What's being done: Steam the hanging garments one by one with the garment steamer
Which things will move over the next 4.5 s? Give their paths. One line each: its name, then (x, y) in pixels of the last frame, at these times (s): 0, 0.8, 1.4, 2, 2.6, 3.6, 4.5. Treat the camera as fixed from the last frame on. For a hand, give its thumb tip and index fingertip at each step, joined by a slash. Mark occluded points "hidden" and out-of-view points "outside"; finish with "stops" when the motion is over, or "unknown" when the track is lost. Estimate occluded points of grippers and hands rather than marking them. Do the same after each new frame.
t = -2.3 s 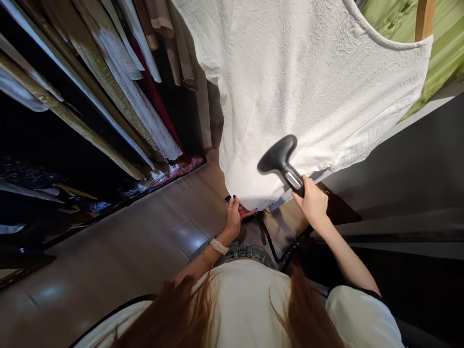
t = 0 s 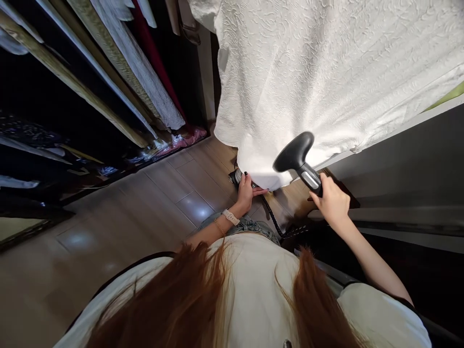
black garment steamer head: (297, 158) (322, 140) (335, 159) (275, 169) (253, 130) (236, 101) (217, 88)
white textured short-sleeve top: (312, 68) (308, 65) (329, 45) (321, 32) (291, 7) outside outside
left hand: (251, 172)/(250, 170) (250, 171)/(251, 171) (246, 152)/(238, 142) (230, 127)/(228, 121) (175, 109)/(181, 107) (154, 113)/(150, 113) (120, 84)/(126, 71)
right hand: (311, 189)/(319, 176) (328, 177)/(341, 164) (314, 183)/(327, 185) (250, 180)/(261, 185) (257, 161)/(271, 152) (246, 141)/(256, 131) (237, 131)/(246, 118)

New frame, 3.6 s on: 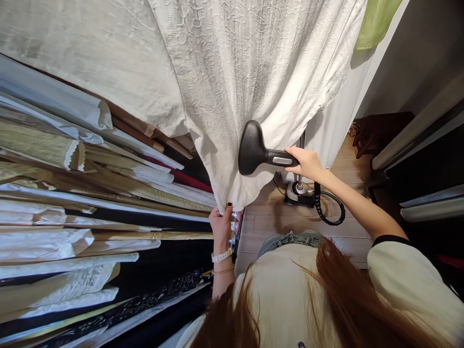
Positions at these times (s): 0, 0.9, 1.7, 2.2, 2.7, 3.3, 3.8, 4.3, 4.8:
black garment steamer head: (257, 152) (242, 158) (240, 152) (237, 176) (235, 175) (232, 171) (238, 174) stops
white textured short-sleeve top: (236, 68) (226, 72) (217, 85) (217, 94) (215, 96) (213, 92) (215, 94) (217, 89) (217, 85)
left hand: (232, 205)/(229, 207) (213, 206)/(207, 198) (205, 208)/(192, 200) (221, 208)/(215, 209) (219, 212)/(212, 213) stops
right hand: (285, 166)/(283, 153) (274, 166)/(270, 153) (269, 166)/(266, 153) (266, 180)/(263, 169) (261, 185)/(259, 174) (258, 184)/(258, 172) (262, 184)/(261, 173) (262, 187)/(262, 176) (266, 186)/(264, 174)

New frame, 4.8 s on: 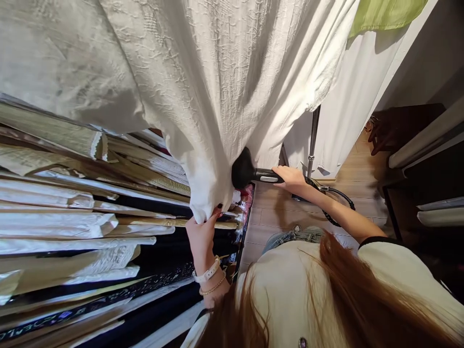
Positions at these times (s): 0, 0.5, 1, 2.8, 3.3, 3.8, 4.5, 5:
black garment steamer head: (246, 171) (250, 166) (254, 163) hidden (388, 147) (327, 85) (312, 95) (295, 143)
white textured short-sleeve top: (214, 68) (214, 63) (213, 56) outside outside outside outside (236, 9)
left hand: (221, 208)/(215, 208) (221, 206)/(215, 205) (222, 207)/(217, 206) (291, 150)/(288, 148) (290, 160)/(286, 157) unknown

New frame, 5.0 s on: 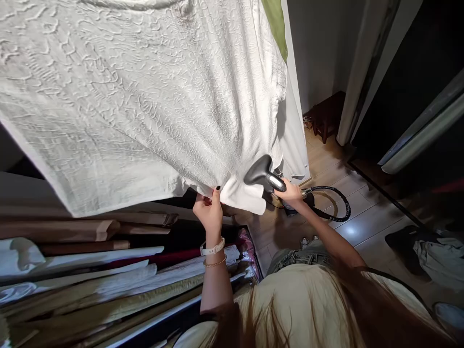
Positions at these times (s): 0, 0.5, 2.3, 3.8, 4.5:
black garment steamer head: (262, 172) (275, 149) (388, 173) (315, 131) (312, 139)
white textured short-sleeve top: (156, 106) (172, 104) (202, 84) (245, 101) (258, 97)
left hand: (217, 189)/(214, 189) (224, 197)/(218, 193) (299, 171)/(297, 170) (331, 173)/(330, 175) (337, 179)/(334, 179)
right hand: (275, 191)/(278, 183) (282, 176)/(288, 169) (372, 194)/(381, 197) (355, 158)/(355, 135) (355, 164)/(350, 141)

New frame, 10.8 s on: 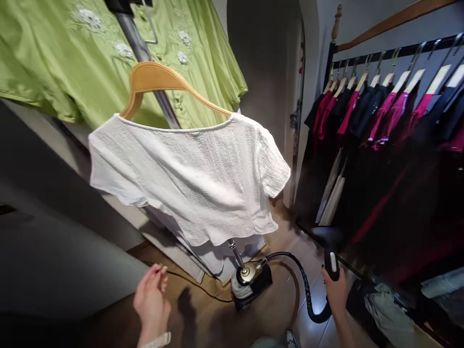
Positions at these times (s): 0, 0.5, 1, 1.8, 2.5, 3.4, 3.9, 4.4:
black garment steamer head: (330, 246) (368, 324) outside (409, 253) (355, 151) (281, 133) stops
white textured short-sleeve top: (194, 176) (195, 172) (195, 169) (195, 169) (188, 171) (172, 171) (176, 167) (178, 170)
right hand: (323, 266)/(329, 267) (348, 331)/(359, 339) outside (386, 271)/(391, 276) (347, 174)/(352, 176) (308, 147)/(306, 133) (307, 143)/(305, 131) (305, 142)/(303, 131)

